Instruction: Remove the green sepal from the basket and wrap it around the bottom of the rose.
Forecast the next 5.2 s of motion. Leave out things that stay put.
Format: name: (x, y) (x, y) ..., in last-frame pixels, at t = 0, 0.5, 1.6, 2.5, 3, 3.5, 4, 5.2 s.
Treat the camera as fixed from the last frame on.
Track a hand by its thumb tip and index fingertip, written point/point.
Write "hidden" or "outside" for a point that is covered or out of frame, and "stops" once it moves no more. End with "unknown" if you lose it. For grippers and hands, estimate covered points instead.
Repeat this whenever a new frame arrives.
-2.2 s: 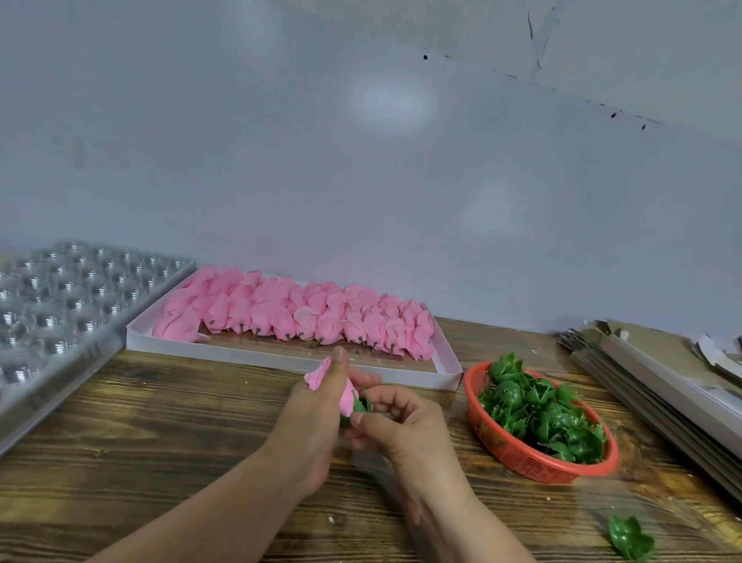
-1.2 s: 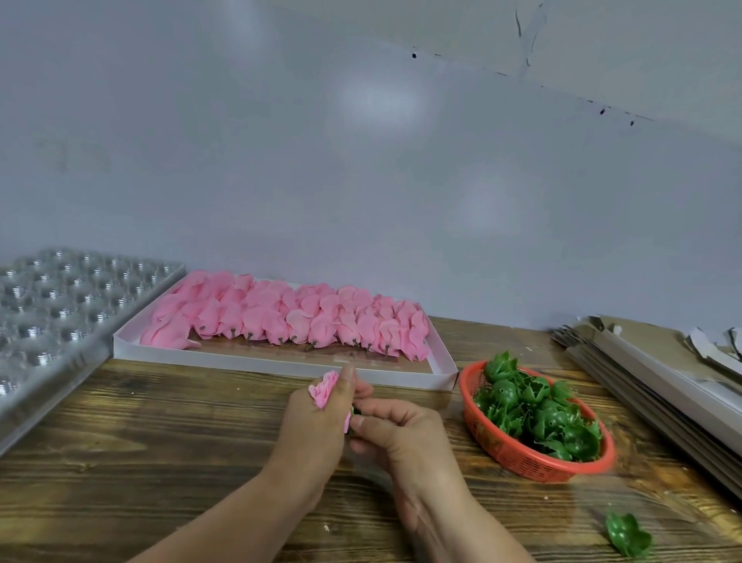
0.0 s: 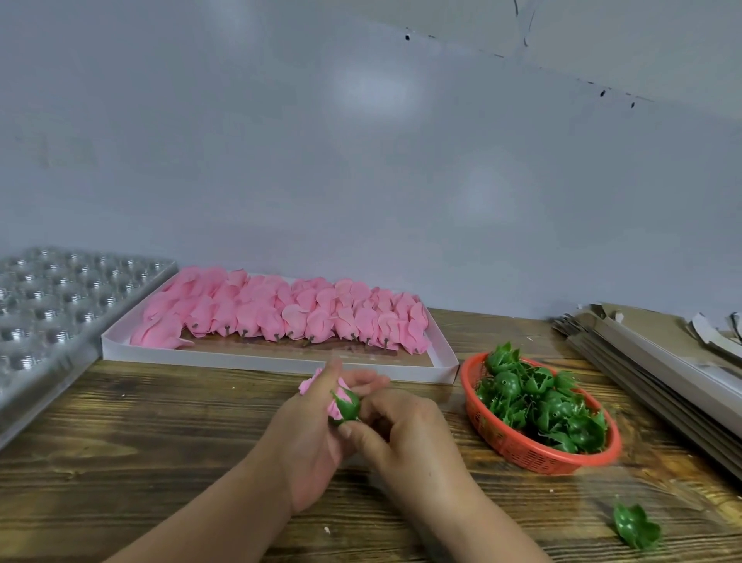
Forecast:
right hand: (337, 425)/(363, 433) (354, 420)/(345, 414) (341, 432)/(338, 397) (334, 420)/(330, 391) (340, 422)/(329, 378) (339, 418)/(328, 377) stops

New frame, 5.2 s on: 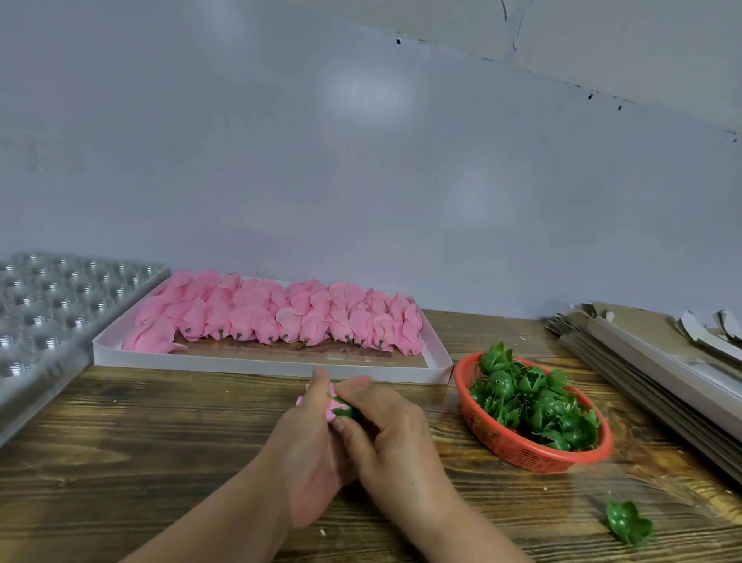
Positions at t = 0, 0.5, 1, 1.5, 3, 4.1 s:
pink artificial rose: (328, 404) (331, 400) (350, 377) (324, 387) (318, 385) (309, 384)
left hand: (326, 364)/(376, 380) (328, 353)/(384, 374) (392, 396)/(392, 374) (383, 388)/(393, 367) (368, 372)/(392, 375) (335, 352)/(377, 369)
right hand: (332, 415)/(322, 382) (336, 410)/(318, 393) (360, 393)/(345, 395) (339, 413)/(327, 414) (329, 415)/(332, 397) (320, 427)/(330, 396)

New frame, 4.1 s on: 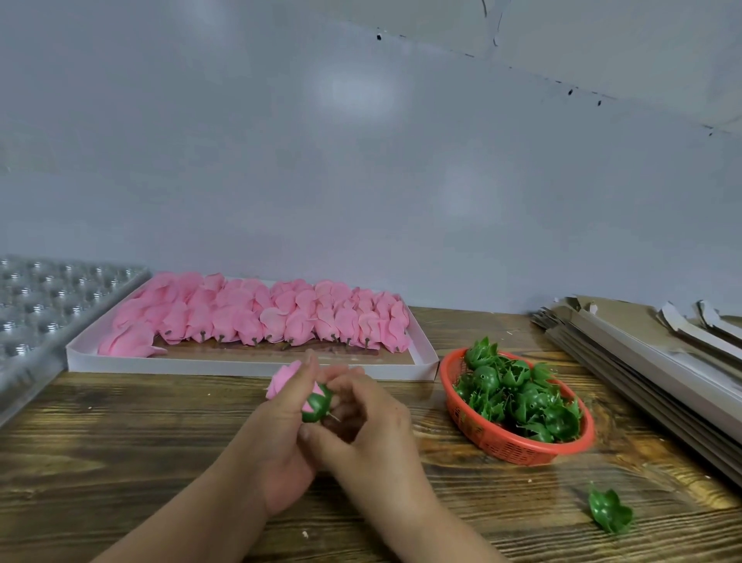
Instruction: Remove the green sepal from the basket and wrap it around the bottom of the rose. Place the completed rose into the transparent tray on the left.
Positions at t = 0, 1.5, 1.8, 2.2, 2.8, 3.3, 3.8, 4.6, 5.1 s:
green plastic sepal: (317, 405) (327, 408) (325, 410) (324, 409) (316, 424) (314, 428) (320, 426) (326, 411) (309, 416)
left hand: (315, 351)/(359, 368) (324, 358)/(350, 372) (324, 359)/(353, 373) (325, 360)/(338, 366) (331, 367)/(365, 386) (334, 368)/(358, 391) (339, 373)/(368, 396) (322, 360)/(353, 388) (302, 397)/(308, 415)
right hand: (301, 428)/(310, 396) (307, 426)/(310, 404) (309, 429)/(307, 399) (306, 424)/(304, 393) (307, 419)/(314, 406) (303, 415)/(315, 421) (314, 405)/(303, 416) (303, 423)/(301, 416) (298, 434)/(299, 404)

